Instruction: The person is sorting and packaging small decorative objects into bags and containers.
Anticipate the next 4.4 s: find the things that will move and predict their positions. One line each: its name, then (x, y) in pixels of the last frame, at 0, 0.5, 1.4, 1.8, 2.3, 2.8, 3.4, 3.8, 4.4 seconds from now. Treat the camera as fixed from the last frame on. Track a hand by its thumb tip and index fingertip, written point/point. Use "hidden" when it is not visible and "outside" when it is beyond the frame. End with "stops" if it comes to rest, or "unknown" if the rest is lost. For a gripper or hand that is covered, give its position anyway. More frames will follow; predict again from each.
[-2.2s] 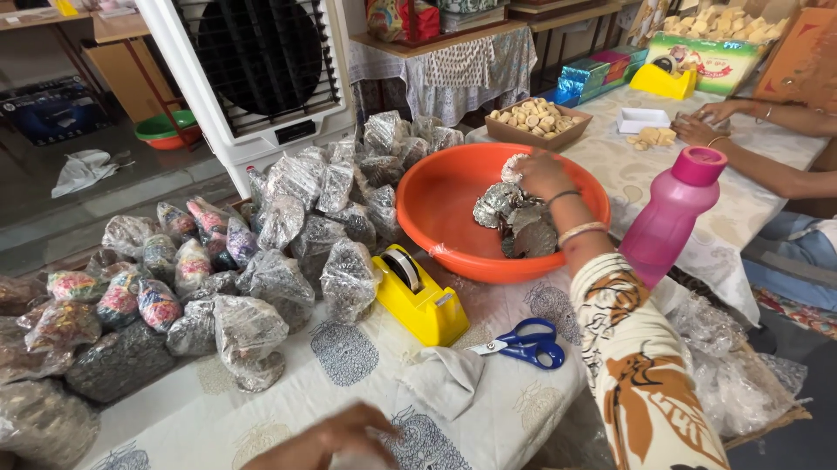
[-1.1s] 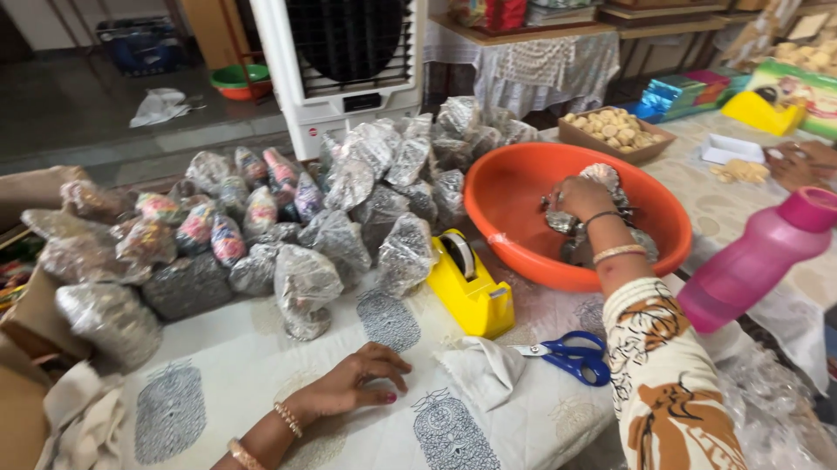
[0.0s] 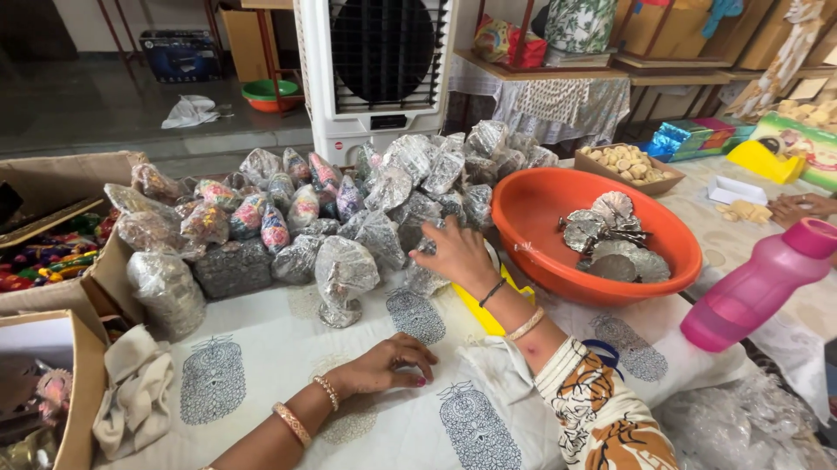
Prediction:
plastic-wrapped silver ornament: (424, 268) (521, 192) (544, 202) (532, 193) stops
plastic-wrapped silver ornament with pedestal: (344, 278) (344, 278) (344, 278) (344, 278) (344, 278) (328, 279) (489, 181) (554, 214) (549, 222)
right hand: (413, 256)/(426, 226) (516, 165)/(540, 145) (524, 194)/(547, 174) (534, 146)/(550, 141) (345, 249)/(354, 213) (318, 297)/(314, 258) (493, 173)/(510, 146) (555, 215)/(560, 192) (564, 239)/(549, 205)

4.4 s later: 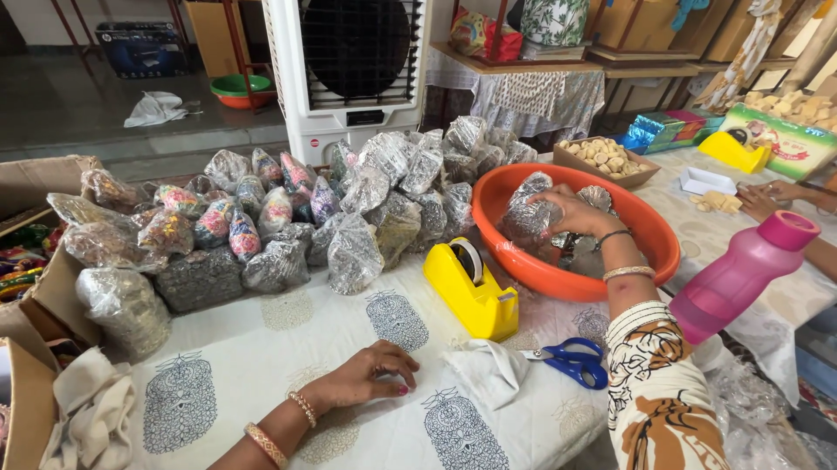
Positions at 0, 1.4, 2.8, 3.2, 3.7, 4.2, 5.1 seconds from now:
plastic-wrapped silver ornament: (353, 253) (359, 266) (513, 206) (509, 212) (511, 211) (503, 200) (508, 207)
left hand: (406, 396)/(410, 391) (404, 393)/(409, 387) (407, 391)/(411, 386) (407, 391)/(412, 387) (406, 388)/(411, 385) (404, 393)/(408, 386) (519, 232)/(524, 174)
right hand: (545, 238)/(529, 204) (349, 250)/(367, 227) (504, 206)/(512, 182) (487, 201)/(507, 181) (494, 206)/(508, 185) (508, 214)/(500, 182) (507, 226)/(502, 182)

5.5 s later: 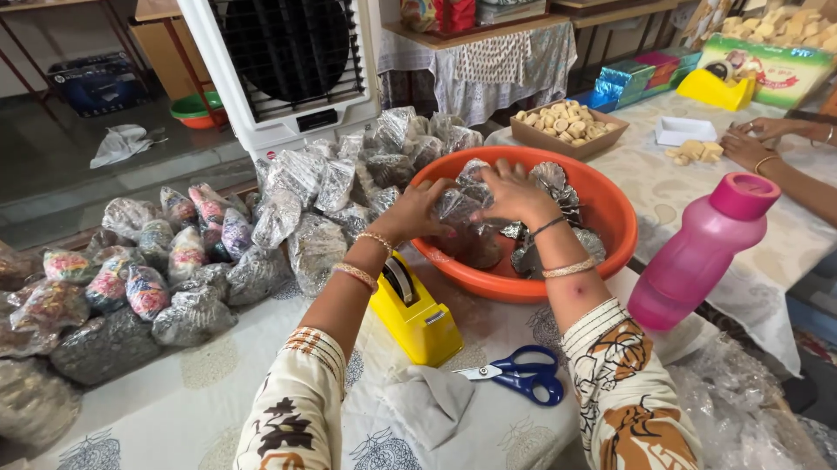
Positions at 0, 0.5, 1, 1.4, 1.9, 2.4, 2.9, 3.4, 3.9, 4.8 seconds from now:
small plastic-wrapped silver packet: (276, 219) (276, 219) (276, 219) (276, 219) (276, 219) (282, 227) (285, 227) (277, 215) (260, 222) (279, 289)
left hand: (451, 235)/(455, 183) (445, 218)/(452, 175) (431, 204)/(460, 168) (430, 214)/(442, 164) (423, 196)/(441, 167) (284, 204)/(277, 190) (291, 219)/(280, 199) (322, 229)/(274, 184) (280, 202)/(254, 190) (327, 315)/(296, 284)
right hand: (474, 223)/(478, 176) (502, 229)/(488, 182) (496, 231)/(491, 170) (484, 235)/(493, 173) (478, 229)/(495, 170) (486, 188)/(502, 163) (496, 166)/(514, 157) (495, 168)/(512, 161) (497, 171)/(513, 163) (378, 171)/(389, 164)

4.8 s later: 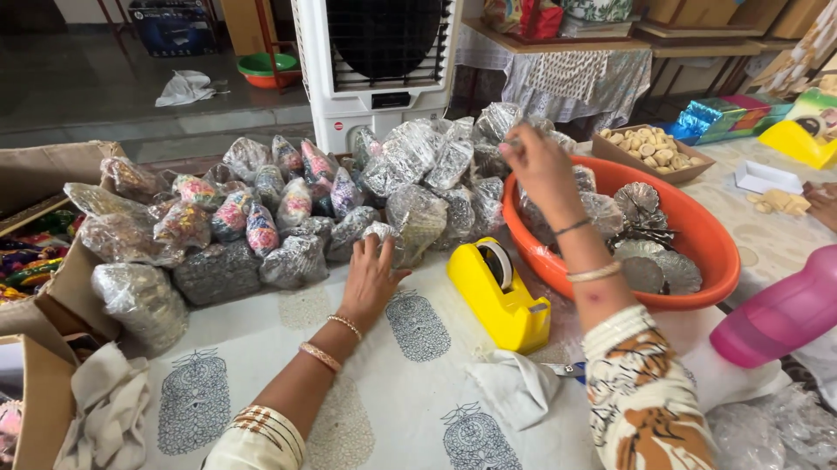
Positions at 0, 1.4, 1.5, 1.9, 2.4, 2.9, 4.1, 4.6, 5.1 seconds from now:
small plastic-wrapped silver packet: (378, 239) (362, 238) stops
small plastic-wrapped silver packet: (449, 163) (385, 231) stops
plastic-wrapped ribbed silver ornament: (403, 155) (403, 155) (403, 155) (403, 155) (402, 149) (396, 149) (569, 220) stops
left hand: (411, 272)/(389, 239) (354, 234)/(350, 225) (360, 236)/(359, 231) (375, 244)/(371, 235) (377, 249)/(373, 238) (379, 249)/(375, 239) (383, 250)/(381, 243) stops
right hand: (498, 146)/(507, 142) (378, 264)/(372, 241) (377, 260)/(368, 239) (389, 233)/(392, 215) (402, 141)/(431, 111) (394, 135)/(420, 119) (562, 217)/(594, 198) (576, 233)/(582, 206) (577, 229)/(593, 204)

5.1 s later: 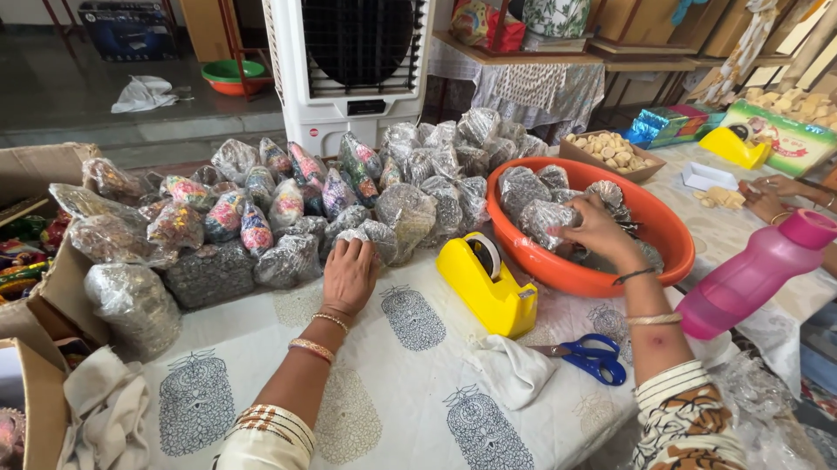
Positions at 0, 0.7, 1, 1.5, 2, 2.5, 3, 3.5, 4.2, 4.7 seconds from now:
large plastic-wrapped silver ornament: (407, 215) (407, 215) (407, 215) (407, 215) (407, 215) (407, 215) (396, 212) (394, 211) (597, 208) (599, 237)
left hand: (374, 260)/(371, 251) (374, 261)/(371, 252) (374, 260)/(371, 253) (373, 260)/(369, 253) (374, 261)/(370, 253) (372, 256)/(369, 245) (391, 276)/(405, 243) (380, 270)/(393, 248) (385, 270)/(387, 245) (385, 269)/(385, 243)
right hand: (554, 228)/(567, 206) (527, 228)/(547, 207) (552, 228)/(551, 206) (555, 217)/(539, 196) (551, 216)/(551, 185) (469, 221)/(473, 204) (380, 210)/(408, 180) (385, 215)/(408, 178) (610, 202)/(628, 166) (608, 242)/(608, 205)

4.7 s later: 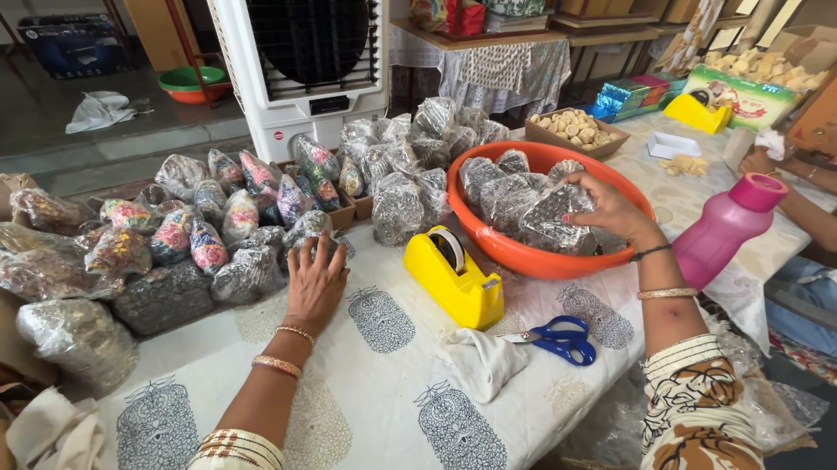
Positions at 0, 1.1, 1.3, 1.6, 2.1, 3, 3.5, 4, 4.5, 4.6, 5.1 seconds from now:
small plastic-wrapped silver packet: (305, 249) (300, 248) (300, 245) (303, 247) (317, 263) stops
left hand: (344, 270)/(341, 245) (349, 273)/(341, 239) (347, 272)/(337, 239) (350, 271)/(341, 240) (461, 270)/(461, 247) (562, 204)/(578, 188) (568, 208)/(569, 199) (562, 204)/(557, 199) stops
right hand: (565, 221)/(562, 183) (538, 262)/(537, 256) (507, 324)/(505, 324) (519, 320)/(522, 319) (576, 202)/(571, 194) (572, 198)/(571, 188) (570, 200)/(566, 194) (575, 198)/(576, 194) (520, 293)/(519, 272) (521, 285)/(516, 262) (492, 273)/(492, 263)

